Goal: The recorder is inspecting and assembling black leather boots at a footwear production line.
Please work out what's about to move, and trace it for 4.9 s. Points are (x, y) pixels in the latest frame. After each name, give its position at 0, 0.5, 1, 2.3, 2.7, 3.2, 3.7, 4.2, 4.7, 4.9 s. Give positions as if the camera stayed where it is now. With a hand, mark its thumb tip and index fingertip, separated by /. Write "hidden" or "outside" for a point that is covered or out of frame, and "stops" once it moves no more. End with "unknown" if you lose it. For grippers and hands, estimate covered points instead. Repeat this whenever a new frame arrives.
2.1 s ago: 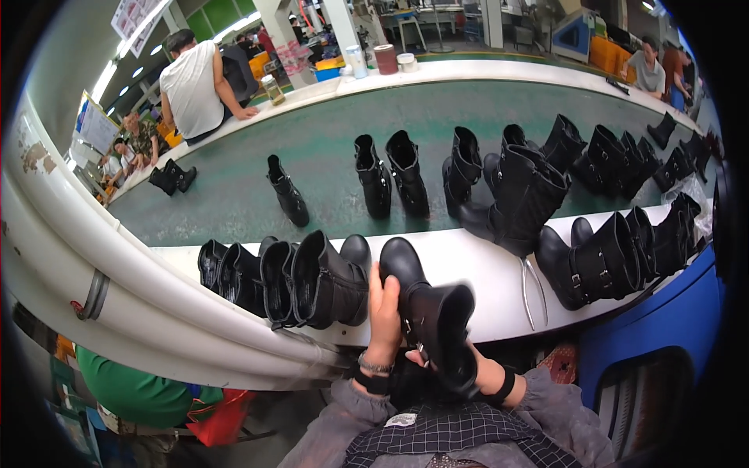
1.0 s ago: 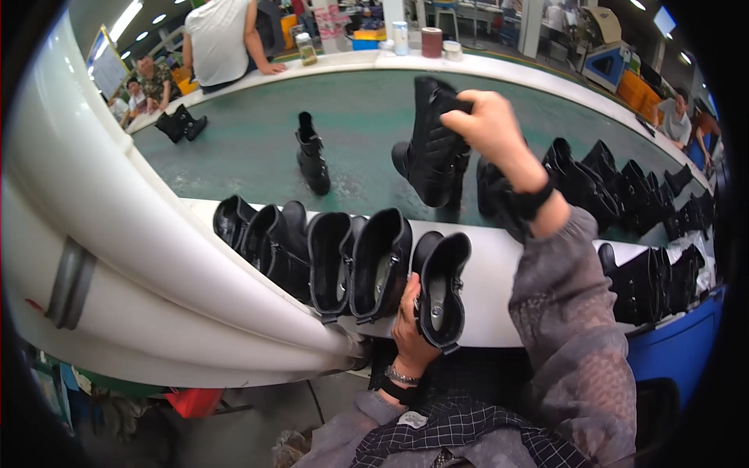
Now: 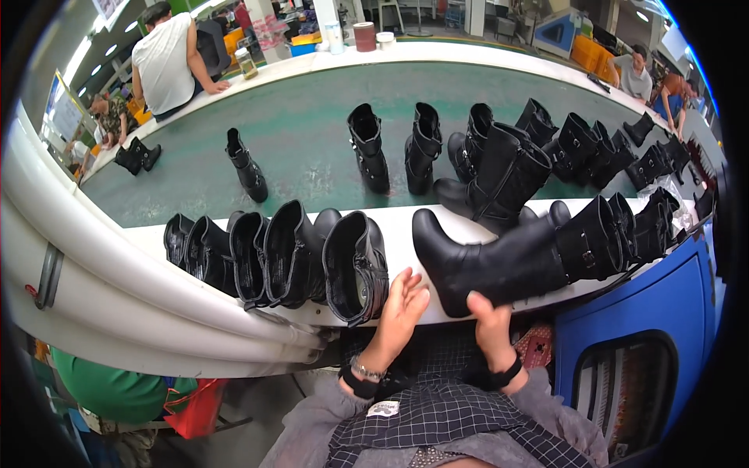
black leather buckle boot: (355, 267) (355, 267) (355, 267) (363, 272) (385, 282) (389, 279) (390, 278) (402, 276) stops
black leather buckle boot: (486, 264) (455, 324) (472, 325) (473, 272) (495, 283) (497, 284) (508, 289) (518, 289) stops
left hand: (424, 293)/(417, 269) (450, 295)/(440, 259) (480, 300)/(469, 263) (397, 299)/(380, 281) (406, 311)/(394, 292) (408, 313)/(391, 283) (408, 310)/(390, 280) (412, 307)/(412, 282) (415, 313)/(405, 281) (419, 314)/(414, 283)
right hand: (470, 299)/(475, 272) (456, 318)/(472, 302) (460, 316)/(464, 290) (458, 294)/(457, 276) (487, 309)/(487, 282) (496, 311)/(487, 285) (490, 315)/(498, 283) (505, 316)/(508, 283) stops

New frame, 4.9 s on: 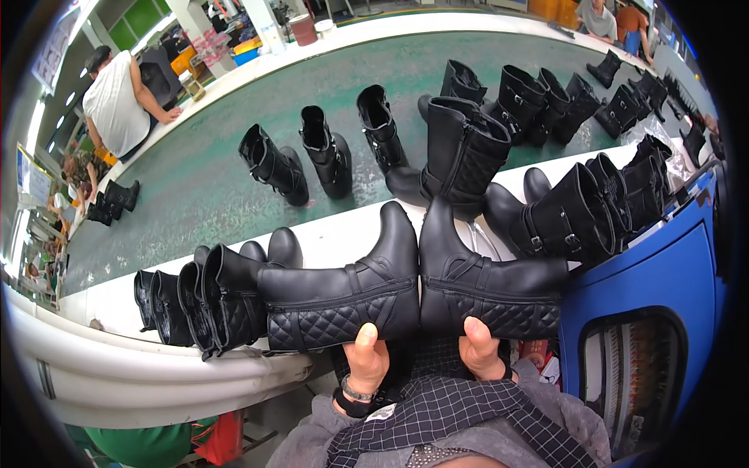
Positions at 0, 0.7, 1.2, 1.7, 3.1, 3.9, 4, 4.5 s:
black leather buckle boot: (346, 292) (329, 192) (330, 196) (358, 280) (188, 214) stops
black leather buckle boot: (486, 284) (388, 171) (380, 180) (393, 257) (209, 187) stops
black leather buckle boot: (274, 165) (274, 165) (274, 165) (274, 165) (226, 187) (281, 286) (321, 266) (317, 270)
left hand: (367, 328)/(360, 295) (352, 202)/(334, 239) (354, 208)/(335, 236) (426, 312)/(386, 301) (356, 287)/(313, 261) (350, 308)/(320, 280) (362, 294)/(324, 277) (365, 291)/(341, 269)
right hand: (468, 320)/(473, 280) (366, 163)/(416, 215) (354, 188)/(411, 228) (388, 289)/(411, 238) (242, 189)/(251, 152) (316, 354)/(299, 283) (314, 222)/(322, 198) (282, 216)/(291, 217)

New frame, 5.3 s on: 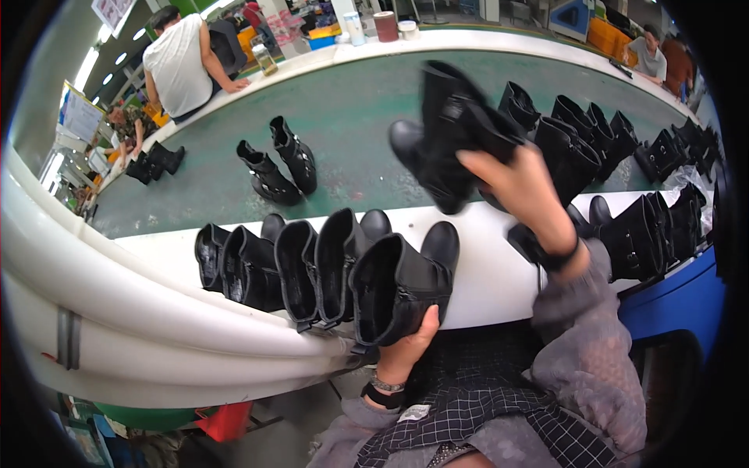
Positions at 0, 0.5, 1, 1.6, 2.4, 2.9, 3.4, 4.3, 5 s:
black leather buckle boot: (404, 281) (427, 290) (444, 295) (445, 297) (459, 312) (489, 312) (444, 267) (407, 285) (439, 285)
black leather buckle boot: (447, 138) (555, 263) (560, 291) (560, 295) (507, 323) (529, 319) (521, 315) (541, 309) (534, 304)
left hand: (435, 308)/(422, 288) (452, 310)/(440, 293) (455, 317)/(432, 291) (453, 316)/(435, 291) (477, 349)/(467, 319) (495, 342)/(487, 320) (434, 300)/(423, 280) (405, 332)/(394, 322) (523, 277)/(511, 247)
right hand: (476, 164)/(466, 148) (535, 296)/(545, 262) (566, 314)/(548, 298) (563, 320)/(542, 305) (512, 332)/(509, 305) (521, 340)/(523, 306) (523, 319)/(504, 310) (526, 337)/(537, 306) (532, 326)/(537, 300)

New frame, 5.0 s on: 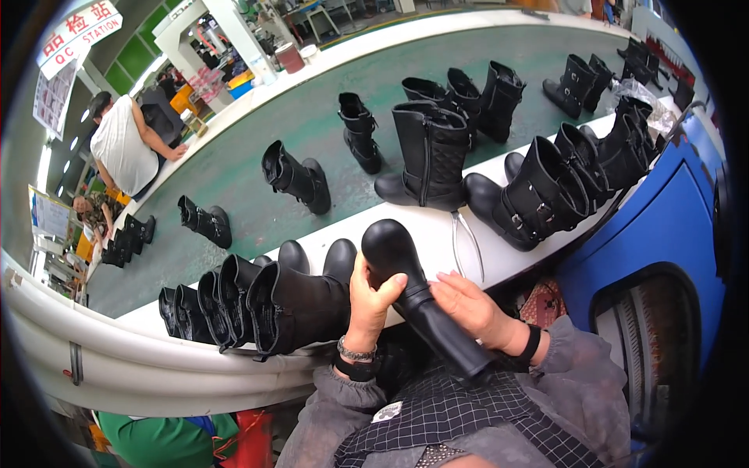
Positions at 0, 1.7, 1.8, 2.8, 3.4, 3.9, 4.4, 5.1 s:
black leather buckle boot: (419, 298) (434, 311) (434, 312) (435, 317) (439, 319) (440, 318) (438, 321) (426, 322)
metal lasting pliers: (465, 241) (439, 221) (422, 220) (389, 227) (399, 240) (417, 265) (378, 206) (425, 221)
left hand: (404, 274)/(390, 247) (434, 274)/(409, 259) (435, 274)/(410, 259) (438, 280)/(415, 265) (444, 284)/(422, 266) (445, 285)/(423, 263) (441, 286)/(422, 263) (429, 290)/(406, 265)
right hand: (446, 316)/(432, 291) (513, 298)/(456, 241) (503, 301)/(442, 247) (483, 279)/(430, 227) (494, 270)/(433, 221) (505, 278)/(447, 243) (505, 271)/(433, 220) (523, 260)/(472, 205)

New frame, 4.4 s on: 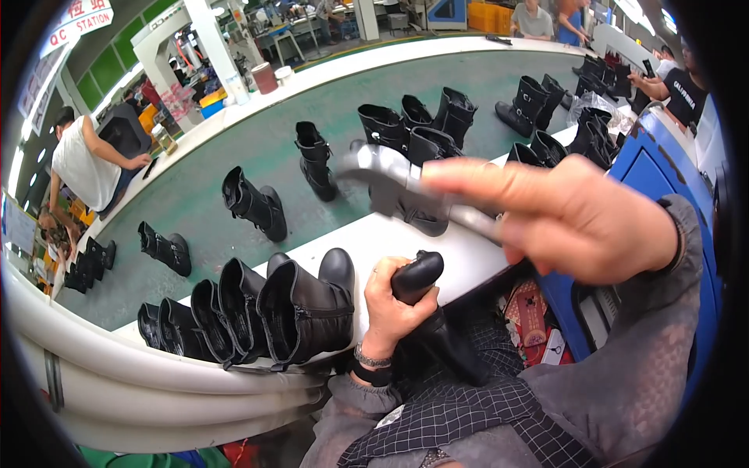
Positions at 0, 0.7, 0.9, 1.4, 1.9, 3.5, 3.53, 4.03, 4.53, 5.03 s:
black leather buckle boot: (307, 310) (307, 310) (307, 310) (307, 310) (345, 274) (189, 256) stops
black leather buckle boot: (433, 318) (422, 320) (413, 304) (412, 256) (375, 264) (206, 228) stops
black leather buckle boot: (255, 204) (255, 204) (255, 204) (255, 204) (255, 204) (233, 220) (233, 219) (277, 199) (274, 205) (270, 207)
black leather buckle boot: (315, 160) (315, 160) (315, 160) (315, 160) (315, 160) (315, 160) (315, 160) (315, 160) (315, 160) (275, 205)
metal lasting pliers: (412, 187) (435, 210) (453, 257) (470, 252) (485, 248) stops
left hand: (431, 287)/(411, 267) (419, 292)/(396, 270) (398, 265)/(378, 249) (406, 313)/(395, 297) (402, 328)/(364, 306) (349, 299)/(339, 284) (347, 300)/(338, 284) (346, 296)/(341, 291) (349, 297)/(344, 290) (353, 290)/(322, 271)
right hand: (508, 242)/(442, 208) (514, 242)/(466, 201) (480, 273)/(463, 243) (424, 328)/(433, 229) (377, 336)/(391, 247) (230, 237)/(224, 206) (229, 235)/(223, 209) (275, 190)/(272, 164) (281, 207)/(269, 177) (247, 169)/(266, 164)

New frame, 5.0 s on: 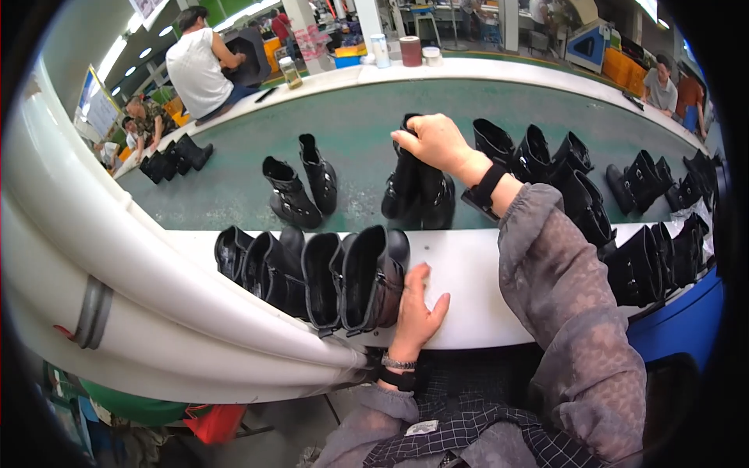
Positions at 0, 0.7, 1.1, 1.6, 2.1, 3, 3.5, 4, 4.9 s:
black leather buckle boot: (404, 181) (455, 309) (420, 314) (457, 324) (460, 321) (480, 351) (473, 356) (485, 351) (506, 356)
black leather buckle boot: (435, 187) (535, 293) (553, 295) (563, 319) (560, 318) (549, 347) (535, 353) (540, 350) (578, 326)
left hand: (446, 294)/(426, 264) (469, 339)/(444, 310) (451, 342)/(437, 320) (469, 353)/(454, 325) (471, 351)/(462, 324) (486, 372)/(477, 346) (476, 377)/(461, 350) (494, 368)/(476, 340) (507, 365)/(492, 349)
right hand: (395, 135)/(414, 138) (492, 357)/(556, 287) (522, 315)/(526, 295) (550, 342)/(547, 317) (548, 346)/(545, 318) (519, 366)/(533, 333) (527, 361)/(528, 355) (504, 373)/(545, 347) (542, 359)/(544, 338)

